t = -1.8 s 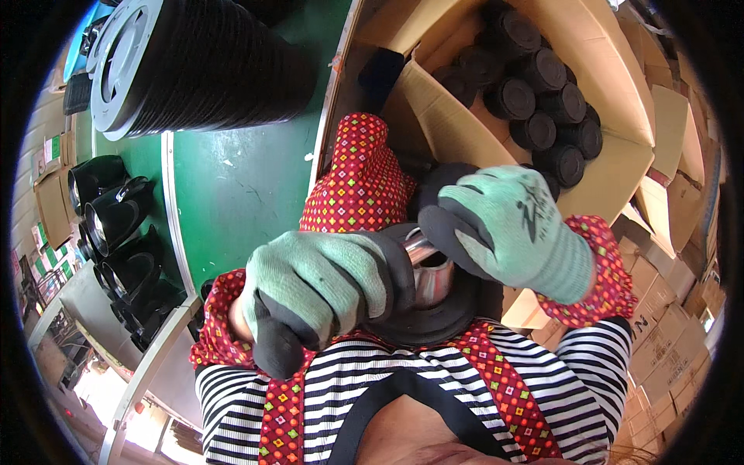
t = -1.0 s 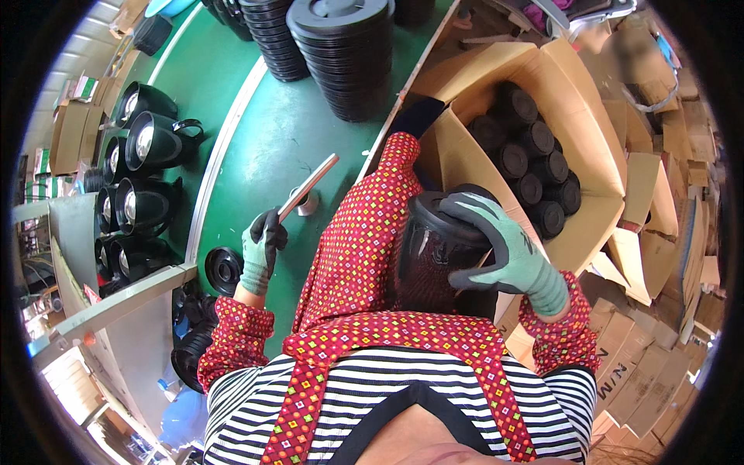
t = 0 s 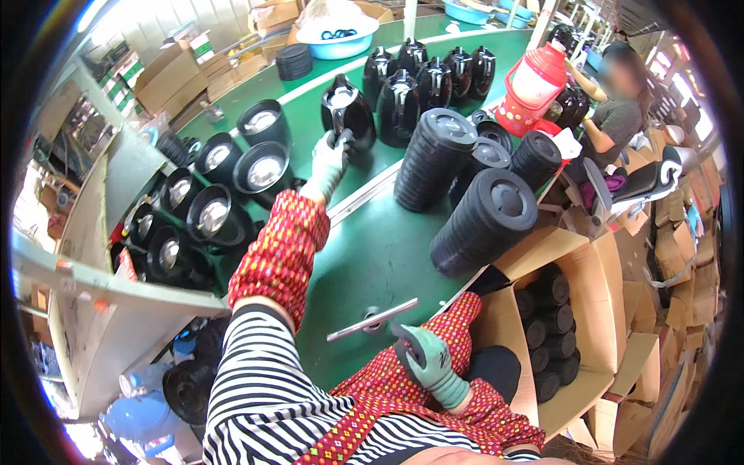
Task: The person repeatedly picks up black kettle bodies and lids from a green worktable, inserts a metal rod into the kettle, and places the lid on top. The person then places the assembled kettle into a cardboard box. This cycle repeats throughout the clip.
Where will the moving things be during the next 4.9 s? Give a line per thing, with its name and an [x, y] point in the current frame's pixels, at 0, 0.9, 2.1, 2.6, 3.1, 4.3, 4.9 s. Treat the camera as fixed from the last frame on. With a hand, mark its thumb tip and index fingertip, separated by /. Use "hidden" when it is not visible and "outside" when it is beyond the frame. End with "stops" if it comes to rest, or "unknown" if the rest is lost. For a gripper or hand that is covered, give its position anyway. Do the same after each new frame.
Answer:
glossy black kettle: [265, 173] [272, 182] [394, 351] [397, 344] [433, 388] [444, 401] [462, 399]
round black plastic lid: [508, 200] [508, 200] [495, 202] [489, 292] [502, 410] [493, 429] [525, 416]
left hand: [348, 133]/[347, 137] [283, 205]/[269, 188] [394, 334]/[420, 322] [390, 330]/[416, 317] [401, 338]/[444, 353] [430, 385]/[453, 357] [416, 370]/[423, 333]
right hand: [403, 345]/[401, 324] [403, 324]/[409, 300] [469, 243]/[486, 193] [474, 315]/[505, 243] [472, 444]/[512, 371] [455, 455]/[510, 397] [535, 411]/[526, 366]

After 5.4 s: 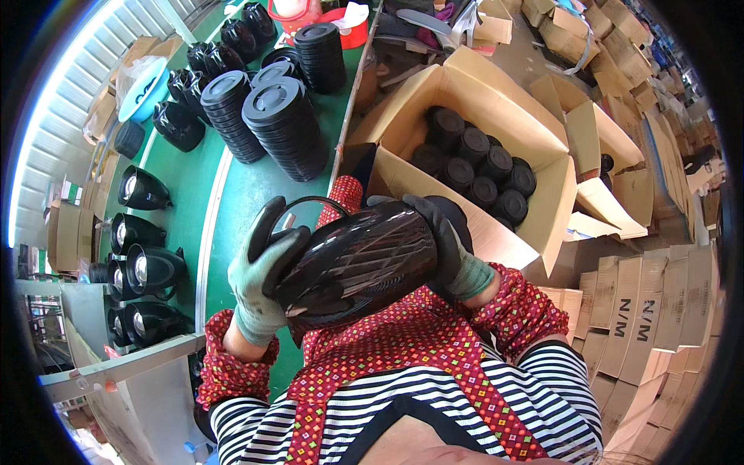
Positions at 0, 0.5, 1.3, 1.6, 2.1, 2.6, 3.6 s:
metal T-handle wrench: [272, 258] [272, 258] [272, 258] [272, 258] [272, 258] [311, 225] hidden
glossy black kettle: [358, 263] [334, 282] [425, 234] [394, 238] [393, 271] [381, 245] [413, 209]
round black plastic lid: [436, 242] [389, 278] hidden hidden [385, 223] [383, 228] [420, 229]
left hand: [313, 268]/[294, 235] [363, 284]/[372, 252] [370, 283]/[321, 200] [397, 296]/[377, 247] [321, 293]/[305, 260] [295, 259]/[290, 218] [400, 225]/[411, 186]
right hand: [416, 222]/[385, 197] [409, 343]/[357, 272] [417, 227]/[409, 200] [434, 210]/[412, 191] [379, 233]/[380, 213] [382, 206]/[362, 197] [390, 203]/[378, 194]

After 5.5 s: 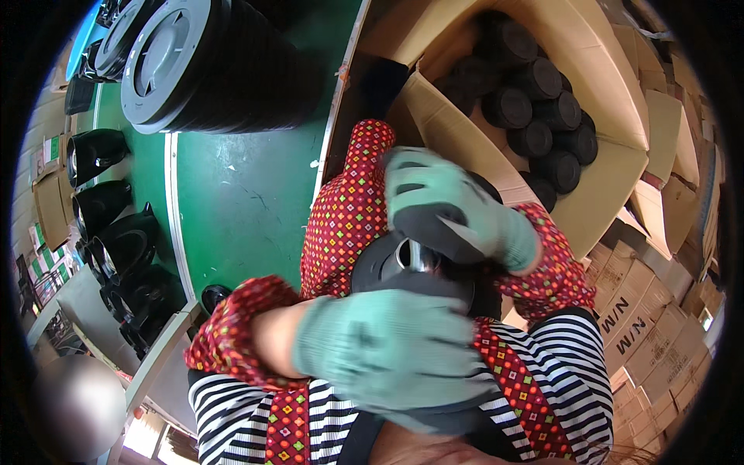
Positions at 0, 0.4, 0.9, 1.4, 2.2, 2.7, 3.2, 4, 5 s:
metal T-handle wrench: [418, 256] [412, 245] [405, 235] [400, 228] [291, 230] [254, 232] stops
glossy black kettle: [401, 279] [401, 279] [401, 279] [404, 321] [267, 272] [131, 79] [135, 68] stops
glossy black kettle: [96, 153] [96, 153] [96, 153] [96, 153] [96, 153] [96, 153] [93, 144] [194, 287] [264, 264]
round black plastic lid: [389, 267] [392, 280] [396, 293] [404, 286] hidden hidden hidden hidden hidden
round black plastic lid: [163, 58] [163, 58] [163, 58] [163, 58] [163, 58] [163, 58] [163, 58] [163, 58] [196, 24]
left hand: [436, 408]/[472, 372] [426, 343]/[416, 219] [361, 291]/[393, 217] [348, 255]/[373, 190] [272, 341]/[238, 281] [136, 83]/[142, 88] [107, 131]/[89, 142] [210, 323]/[165, 314] [249, 259]/[260, 225]
right hand: [406, 264]/[400, 223] [410, 263]/[397, 212] [410, 287]/[423, 227] [427, 288]/[433, 203] [339, 174]/[312, 168] [300, 241]/[284, 221] [307, 240]/[286, 228] [204, 281]/[207, 221] [201, 68]/outside

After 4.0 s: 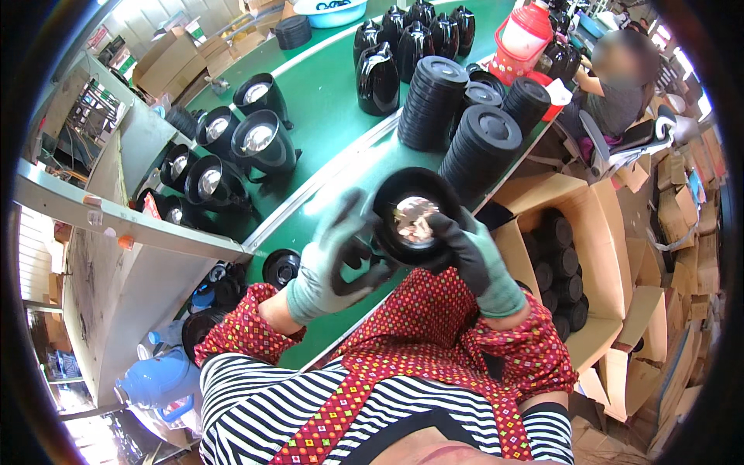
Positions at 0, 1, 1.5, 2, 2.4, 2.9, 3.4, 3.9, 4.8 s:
glossy black kettle: [414, 217] [390, 263] [430, 275] [453, 293] [476, 272] [447, 293] [459, 300] [467, 312] [444, 324]
round black plastic lid: [492, 128] [491, 124] [499, 274] [519, 307] [536, 279] [506, 313] [514, 318] [512, 322] [503, 357]
left hand: [367, 253]/[356, 212] [378, 252]/[399, 240] [413, 251]/[444, 251] [414, 264]/[451, 266] [428, 263]/[419, 223] [434, 301]/[446, 266] [430, 279]/[434, 246] [437, 287]/[454, 266] [434, 304]/[455, 291]
right hand: [435, 218]/[427, 201] [470, 140]/[490, 100] [483, 310]/[514, 238] [505, 335]/[525, 270] [545, 284]/[532, 249] [477, 347]/[520, 273] [520, 293]/[503, 272] [518, 283]/[503, 263] [466, 411]/[501, 350]

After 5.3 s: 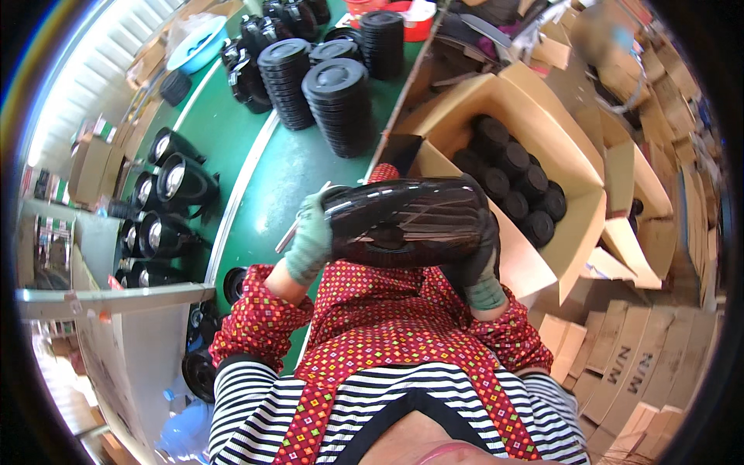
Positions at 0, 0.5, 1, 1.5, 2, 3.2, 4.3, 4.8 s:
metal T-handle wrench: [292, 231] [292, 231] [310, 214] [395, 150] [447, 170] [422, 187] [427, 193] [435, 192]
glossy black kettle: [401, 222] [454, 223] [424, 261] [436, 230] stops
round black plastic lid: [482, 227] [452, 219] [427, 214] [428, 195] [456, 196] [416, 202] [425, 190] [440, 197]
left hand: [334, 194]/[355, 187] [410, 268]/[395, 178] [306, 246]/[288, 203] [354, 210]/[368, 160] [419, 190]/[432, 209] [416, 182]/[422, 171] [497, 235]/[508, 209] [393, 214]/[413, 220]
right hand: [485, 208]/[461, 182] [488, 204]/[468, 186] [412, 220]/[399, 211] [422, 162]/[406, 135] [435, 180]/[430, 170] [442, 214]/[438, 166] [407, 190]/[392, 163] [437, 217]/[438, 190]

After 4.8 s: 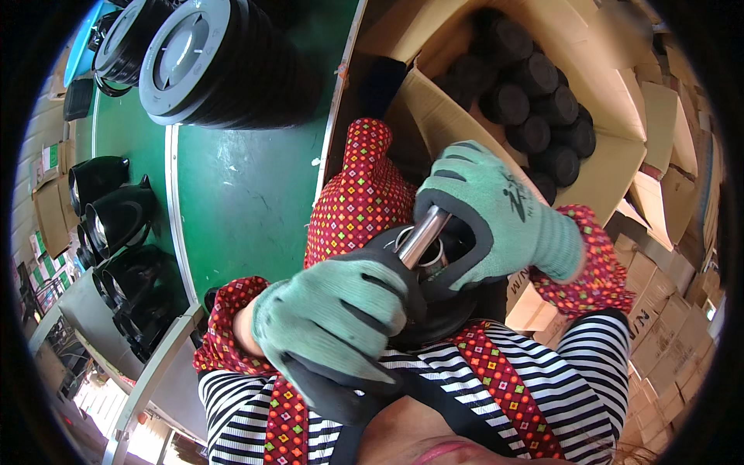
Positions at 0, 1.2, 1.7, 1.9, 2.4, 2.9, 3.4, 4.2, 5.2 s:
metal T-handle wrench: [423, 242] [263, 225] [264, 232] stops
glossy black kettle: [432, 308] [364, 280] [116, 182] [105, 103] [102, 96] stops
glossy black kettle: [119, 217] [119, 217] [119, 217] [119, 217] [119, 217] [116, 224] [258, 335] [262, 253] [304, 347]
round black plastic lid: [184, 56] [184, 56] [184, 56] [184, 56] [184, 56] [184, 56] [184, 56] [213, 32] [365, 394]
left hand: [342, 415]/[378, 377] [303, 295]/[244, 253] [145, 194]/[152, 184] [119, 98]/[124, 99] [133, 129]/[96, 147] [141, 229]/[123, 233] [219, 329]/[145, 311] [231, 255]/[248, 213] [307, 300]/[332, 238]
right hand: [427, 272]/[430, 211] [434, 219]/[426, 155] [298, 218]/[286, 186] [302, 232]/[286, 213] [315, 226]/[295, 211] [265, 209]/[245, 174] [293, 321]/[265, 251] [215, 71]/[184, 5] [382, 401]/[343, 358]

